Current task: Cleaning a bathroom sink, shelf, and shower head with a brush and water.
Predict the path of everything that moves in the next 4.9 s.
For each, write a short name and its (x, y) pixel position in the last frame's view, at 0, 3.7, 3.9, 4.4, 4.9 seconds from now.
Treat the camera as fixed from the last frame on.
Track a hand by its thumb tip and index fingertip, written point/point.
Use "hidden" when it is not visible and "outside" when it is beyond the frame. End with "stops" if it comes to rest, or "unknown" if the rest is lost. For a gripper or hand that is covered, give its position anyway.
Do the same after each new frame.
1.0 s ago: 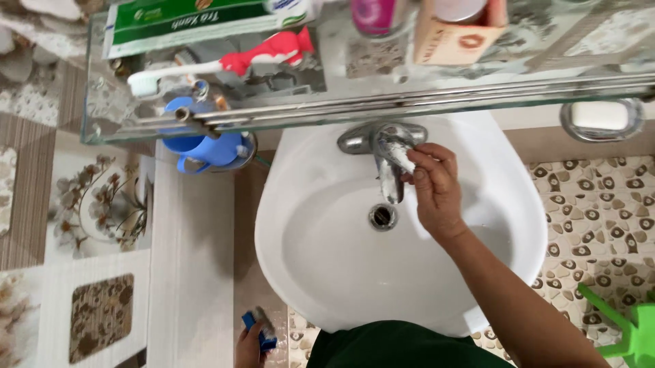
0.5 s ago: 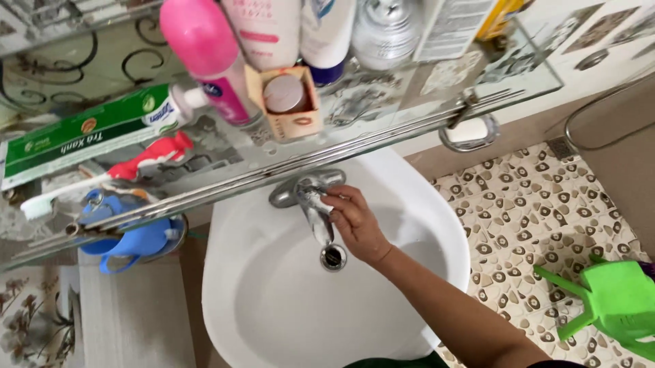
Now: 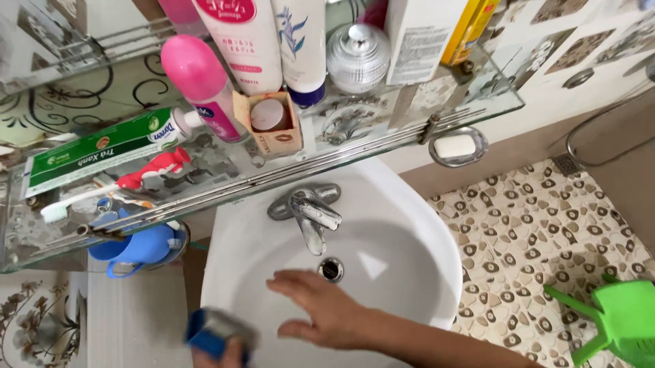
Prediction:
left hand: (249, 329)/(221, 315) (640, 135)/outside outside outside outside
right hand: (287, 325)/(275, 282) outside outside outside outside

